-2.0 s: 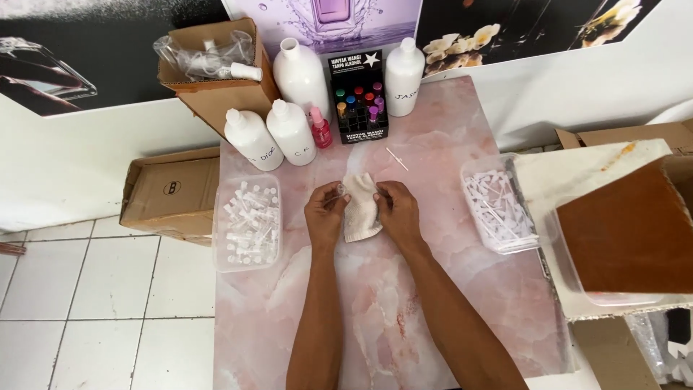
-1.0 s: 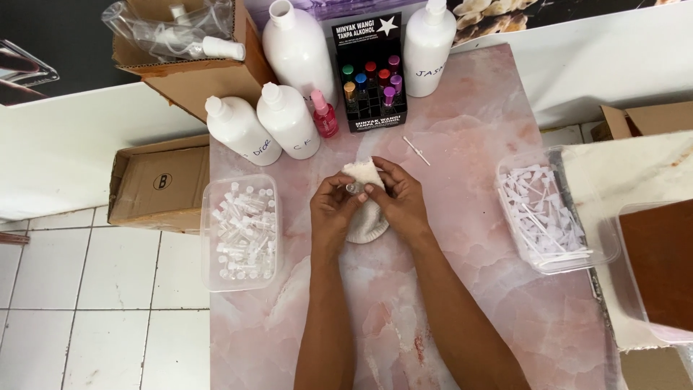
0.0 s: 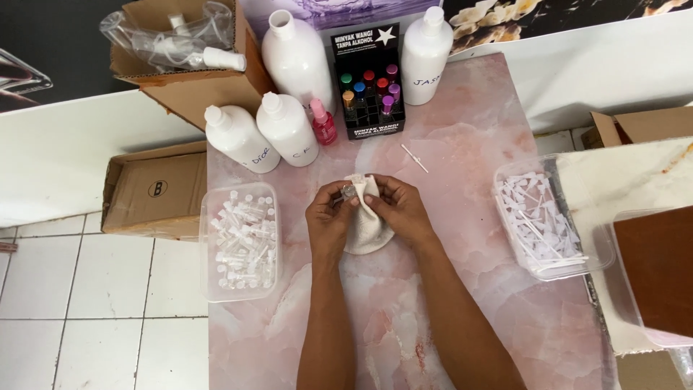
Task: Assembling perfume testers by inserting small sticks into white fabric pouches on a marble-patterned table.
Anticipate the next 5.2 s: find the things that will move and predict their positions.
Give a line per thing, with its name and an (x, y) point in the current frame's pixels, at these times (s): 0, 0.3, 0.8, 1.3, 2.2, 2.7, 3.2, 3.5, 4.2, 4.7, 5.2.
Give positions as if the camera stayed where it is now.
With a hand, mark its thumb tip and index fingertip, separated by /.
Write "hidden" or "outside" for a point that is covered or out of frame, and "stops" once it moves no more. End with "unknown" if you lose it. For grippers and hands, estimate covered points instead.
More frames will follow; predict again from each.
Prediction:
white fabric pouch: (366, 216) (368, 214) (378, 213) (380, 212) (377, 197) (372, 198) (377, 196) (373, 196) (375, 193) stops
small clear glass bottle: (348, 193) (333, 197) (329, 190) (345, 172) (353, 172) (337, 180) (346, 177) (353, 170) (356, 172) (358, 168) (358, 179)
left hand: (360, 196)/(350, 182) (346, 195)/(335, 182) (341, 193)/(330, 182) (355, 175)/(344, 163) (357, 175)/(352, 161) (346, 179)/(339, 167) (355, 176)/(351, 163) (356, 175)/(352, 160) (355, 176)/(353, 164) (356, 175)/(355, 162) (366, 181)/(363, 167)
right hand: (361, 198)/(363, 181) (380, 188)/(382, 188) (385, 178)/(389, 183) (390, 181)/(387, 190) (396, 160)/(389, 160) (377, 176)/(382, 172) (387, 166)/(384, 170) (390, 152)/(373, 162) (391, 155)/(382, 160) (376, 171)/(374, 160) (374, 164)/(366, 166)

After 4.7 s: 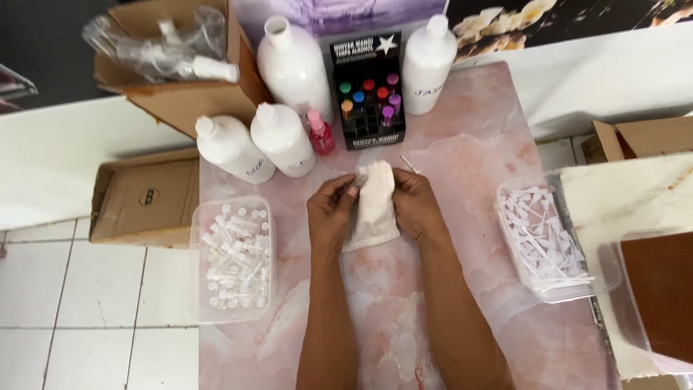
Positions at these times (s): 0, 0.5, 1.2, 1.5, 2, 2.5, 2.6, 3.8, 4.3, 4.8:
small clear glass bottle: (357, 181) (357, 192) (350, 178) (351, 179) (355, 183) (357, 186) (353, 183) (341, 175) (354, 173) (353, 176)
left hand: (355, 188)/(354, 175) (366, 195)/(363, 180) (357, 184)/(351, 171) (359, 183)/(350, 172) (365, 185)/(359, 168) (368, 186)/(363, 168) (363, 184)/(356, 168) (350, 178)/(340, 165) (359, 181)/(350, 167) (356, 183)/(347, 170)
right hand: (375, 184)/(373, 172) (374, 177)/(365, 179) (363, 182)/(356, 176) (360, 187)/(357, 180) (361, 188)/(357, 185) (374, 165)/(355, 175) (365, 181)/(358, 179) (366, 175)/(365, 180) (380, 173)/(372, 170) (384, 169)/(378, 165)

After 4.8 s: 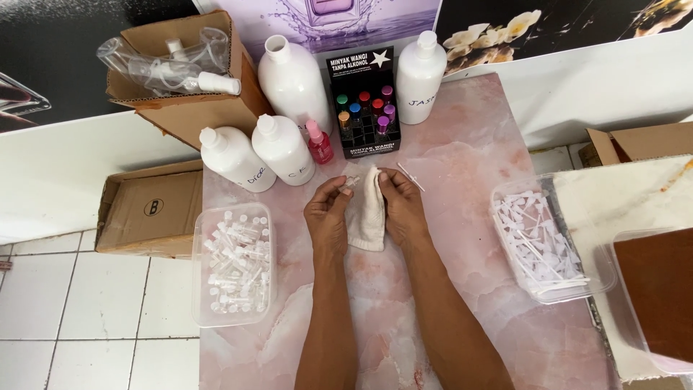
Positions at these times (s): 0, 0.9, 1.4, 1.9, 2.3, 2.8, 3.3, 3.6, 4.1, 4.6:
white fabric pouch: (367, 209) (368, 209) (367, 204) (353, 201) (365, 201) (363, 200) (363, 196) (366, 199) (379, 208) (358, 205)
left hand: (353, 189)/(344, 176) (368, 191)/(361, 183) (366, 192)/(350, 173) (349, 185)/(342, 181) (343, 183)/(354, 196) (342, 181)/(353, 204) (332, 182)/(346, 187) (335, 185)/(345, 183) (339, 184)/(348, 186) (345, 184)/(351, 185)
right hand: (379, 175)/(374, 171) (375, 177)/(366, 177) (368, 181)/(377, 164) (352, 196)/(350, 178) (354, 196)/(353, 179) (366, 181)/(357, 174) (356, 190)/(355, 176) (354, 195)/(356, 174) (366, 192)/(363, 180) (352, 193)/(351, 180)

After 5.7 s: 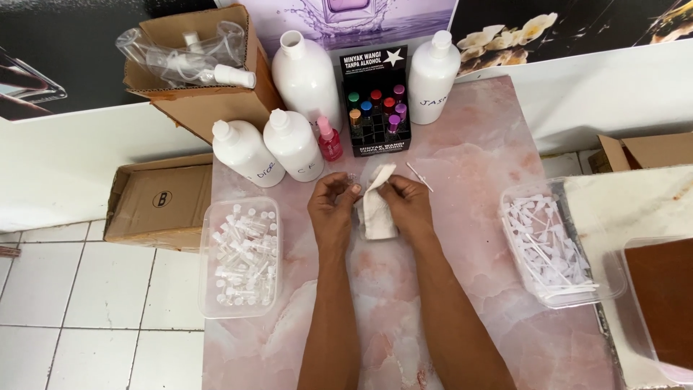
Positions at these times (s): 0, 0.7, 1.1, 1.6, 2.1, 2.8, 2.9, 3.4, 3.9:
white fabric pouch: (377, 205) (382, 200) (381, 200) (370, 199) (369, 198) (370, 203) (372, 200) (378, 208) (389, 192)
small clear glass bottle: (350, 182) (364, 196) hidden hidden hidden hidden hidden (362, 188) (347, 179)
left hand: (359, 186)/(347, 174) (376, 195)/(371, 187) (367, 185)/(371, 186) (371, 185)/(362, 166) (359, 183)/(363, 184) (358, 184)/(356, 177) (357, 186)/(352, 178) (368, 190)/(361, 174) (347, 182)/(339, 169)
right hand: (379, 184)/(373, 185) (388, 179)/(378, 178) (382, 179)/(375, 177) (370, 183)/(363, 174) (369, 189)/(362, 182) (362, 200)/(368, 186) (364, 194)/(368, 185) (371, 187)/(367, 185) (403, 167)/(390, 172)

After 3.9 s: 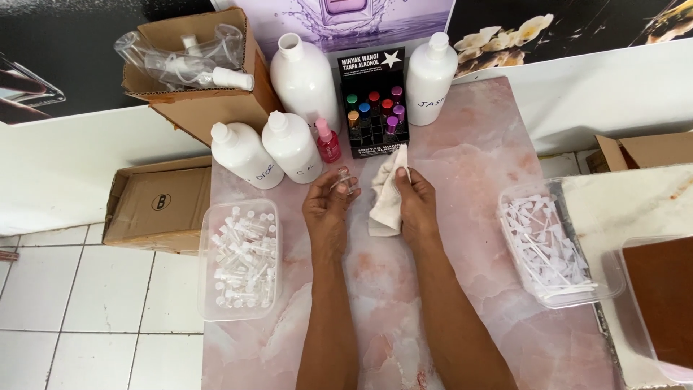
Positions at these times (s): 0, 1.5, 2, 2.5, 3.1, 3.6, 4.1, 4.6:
white fabric pouch: (388, 193) (367, 222) (363, 206) (365, 191) (371, 205) (373, 205) (370, 205) (366, 210)
small clear glass bottle: (345, 180) (351, 182) hidden hidden (359, 189) (350, 183) (355, 187) (347, 193)
left hand: (345, 183)/(337, 170) (350, 184)/(351, 170) (363, 191)/(353, 183) (364, 190)/(360, 172) (374, 189)/(362, 182) (360, 187)/(347, 176) (371, 189)/(363, 176) (354, 194)/(344, 181)
right hand: (401, 168)/(389, 173) (362, 192)/(357, 206) (361, 191)/(358, 178) (372, 181)/(366, 175) (372, 183)/(361, 184) (380, 177)/(370, 184) (369, 182)/(361, 184) (354, 217)/(360, 193)

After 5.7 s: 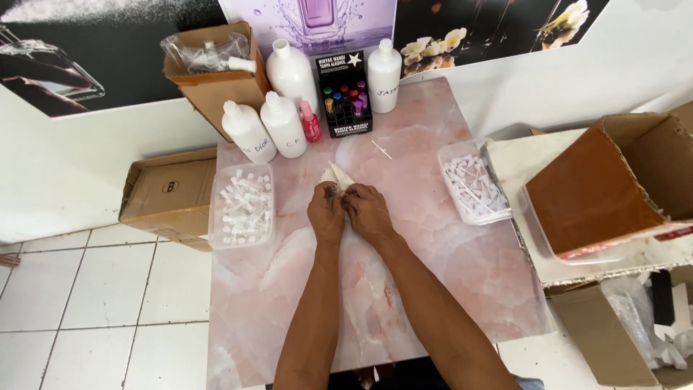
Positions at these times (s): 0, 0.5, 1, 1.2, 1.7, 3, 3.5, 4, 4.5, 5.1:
white fabric pouch: (339, 180) (342, 194) (348, 184) (348, 185) (354, 201) (354, 186) (362, 197) (364, 188) (361, 194) (366, 204)
small clear glass bottle: (337, 193) (339, 201) (343, 194) (345, 196) (350, 216) (347, 199) (352, 202) (354, 193) (348, 196) (344, 203)
left hand: (342, 192)/(334, 185) (344, 203)/(335, 196) (344, 196)/(338, 189) (344, 197)/(339, 189) (352, 222)/(347, 212) (358, 198)/(346, 191) (358, 202)/(351, 194) (358, 194)/(352, 186) (355, 196)/(345, 189) (357, 202)/(345, 190)
right hand: (346, 203)/(342, 202) (353, 232)/(345, 207) (352, 219)/(349, 194) (353, 218)/(350, 194) (357, 234)/(355, 210) (358, 222)/(361, 199) (377, 195)/(379, 195) (363, 214)/(362, 196) (363, 210)/(360, 197) (394, 169)/(395, 164)

